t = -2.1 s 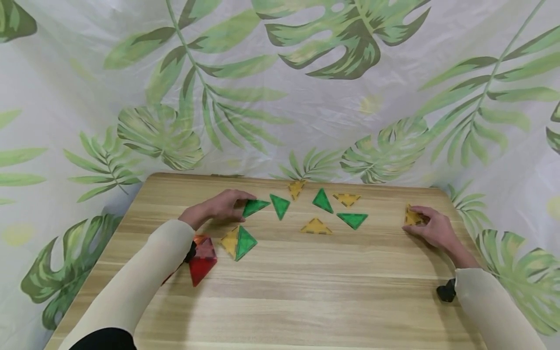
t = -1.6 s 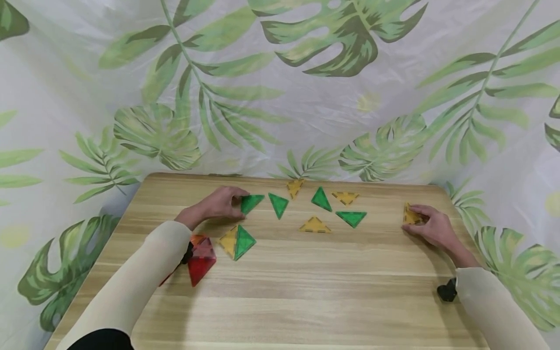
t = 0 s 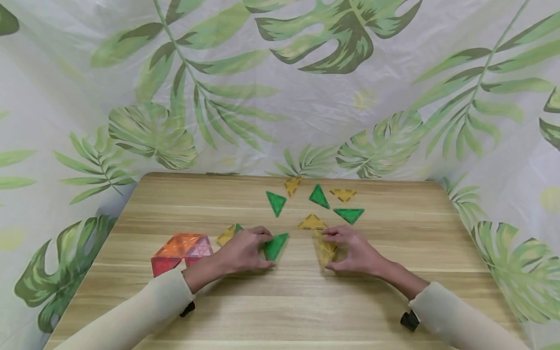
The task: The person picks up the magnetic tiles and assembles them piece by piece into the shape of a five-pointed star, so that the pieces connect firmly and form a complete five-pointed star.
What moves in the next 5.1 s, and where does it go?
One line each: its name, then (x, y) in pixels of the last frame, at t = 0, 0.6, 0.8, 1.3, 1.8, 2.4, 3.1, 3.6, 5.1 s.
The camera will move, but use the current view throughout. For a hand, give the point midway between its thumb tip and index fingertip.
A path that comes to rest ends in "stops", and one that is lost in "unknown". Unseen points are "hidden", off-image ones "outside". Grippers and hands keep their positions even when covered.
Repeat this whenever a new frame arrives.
green triangular magnetic tile: (276, 246) (279, 251) (280, 251) (281, 252) (283, 254) (279, 249) stops
yellow triangular magnetic tile: (324, 250) (313, 256) (310, 256) (304, 255) (297, 255) (292, 250) stops
green triangular magnetic tile: (277, 202) (277, 202) (277, 202) (277, 202) (277, 202) (277, 202) (277, 202) (279, 205) (263, 210)
left hand: (264, 250) (269, 256) (270, 257) (270, 255) (272, 255) (268, 250) (264, 211) (267, 211) (250, 211)
right hand: (314, 252) (300, 260) (297, 261) (291, 259) (286, 257) (280, 252) (303, 228) (301, 230) (304, 226)

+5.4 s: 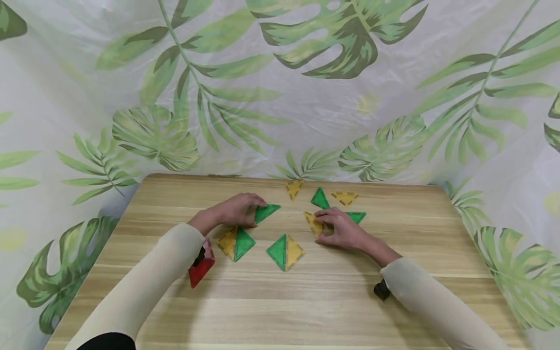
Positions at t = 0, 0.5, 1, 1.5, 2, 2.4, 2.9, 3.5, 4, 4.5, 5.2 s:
yellow triangular magnetic tile: (314, 224) (304, 219) (291, 215) (284, 214) (284, 214) (278, 217) (274, 213) stops
left hand: (252, 215) (253, 213) (255, 215) (257, 217) (258, 217) (252, 216) (257, 206) (277, 194) (283, 191) (285, 192) (285, 197)
right hand: (304, 229) (293, 224) (280, 218) (272, 217) (269, 217) (264, 216) (274, 212) (329, 212) (344, 218) (342, 219) (343, 223)

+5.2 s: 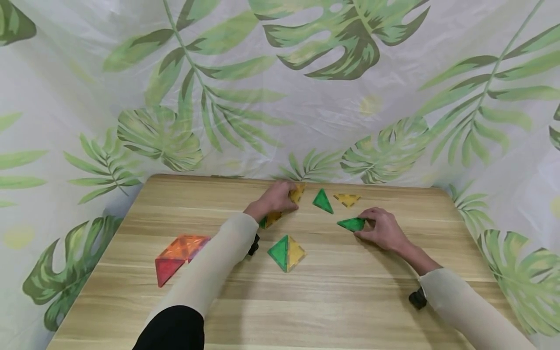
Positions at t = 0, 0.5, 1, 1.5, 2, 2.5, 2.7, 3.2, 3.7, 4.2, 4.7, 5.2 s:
yellow triangular magnetic tile: (297, 193) (302, 209) (306, 220) (308, 221) (308, 223) (305, 222) stops
green triangular magnetic tile: (353, 225) (346, 231) (332, 234) (324, 232) (320, 231) (317, 227) (315, 226) stops
green triangular magnetic tile: (322, 201) (322, 201) (322, 201) (322, 201) (322, 201) (322, 201) (322, 201) (322, 201) (324, 203) (326, 208) (332, 215) (340, 230)
yellow triangular magnetic tile: (347, 199) (347, 199) (347, 199) (347, 199) (347, 199) (347, 199) (347, 199) (347, 199) (348, 199) (346, 200) (352, 207) (364, 224)
left hand: (287, 198) (291, 212) (295, 224) (295, 225) (295, 227) (293, 227) (293, 227) (306, 206) (314, 200) (318, 207) (323, 214) (330, 228)
right hand: (345, 225) (337, 230) (323, 231) (315, 229) (311, 228) (308, 226) (306, 226) (330, 208) (339, 200) (339, 204) (345, 208) (355, 221)

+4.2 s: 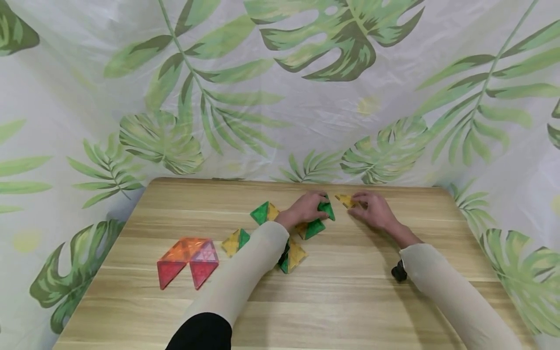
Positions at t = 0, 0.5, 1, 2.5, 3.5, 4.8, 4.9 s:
green triangular magnetic tile: (326, 209) (332, 215) (340, 230) (344, 240) (345, 233) (340, 223) (340, 223)
yellow triangular magnetic tile: (346, 200) (352, 207) (365, 224) (367, 232) (357, 233) (353, 223) (353, 223)
left hand: (319, 208) (323, 215) (331, 229) (331, 243) (330, 235) (257, 219) (245, 220)
right hand: (339, 205) (346, 209) (356, 221) (351, 230) (344, 233) (279, 239) (267, 244)

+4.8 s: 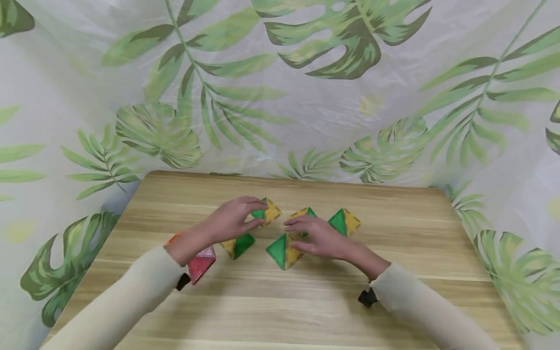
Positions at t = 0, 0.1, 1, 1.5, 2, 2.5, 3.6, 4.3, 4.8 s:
red, orange and pink tile assembly: (197, 261) (197, 261) (197, 261) (189, 254) (202, 275) (243, 294) (299, 289) (312, 278) (311, 281)
left hand: (256, 215) (243, 217) (171, 245) (169, 258) (178, 279) (214, 301) (268, 297) (284, 287) (283, 290)
right hand: (278, 236) (266, 241) (202, 260) (195, 269) (213, 290) (251, 308) (302, 301) (317, 290) (315, 295)

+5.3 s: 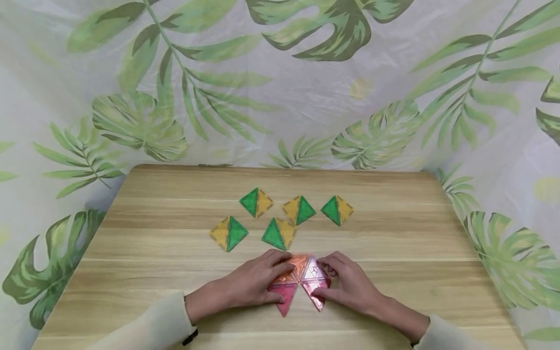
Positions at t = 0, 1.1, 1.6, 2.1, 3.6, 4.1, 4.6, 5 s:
left hand: (281, 281) (289, 277) (289, 275) (290, 274) (286, 255) stops
right hand: (304, 275) (300, 274) (301, 269) (304, 274) (305, 267) (305, 265) (303, 262) (300, 262)

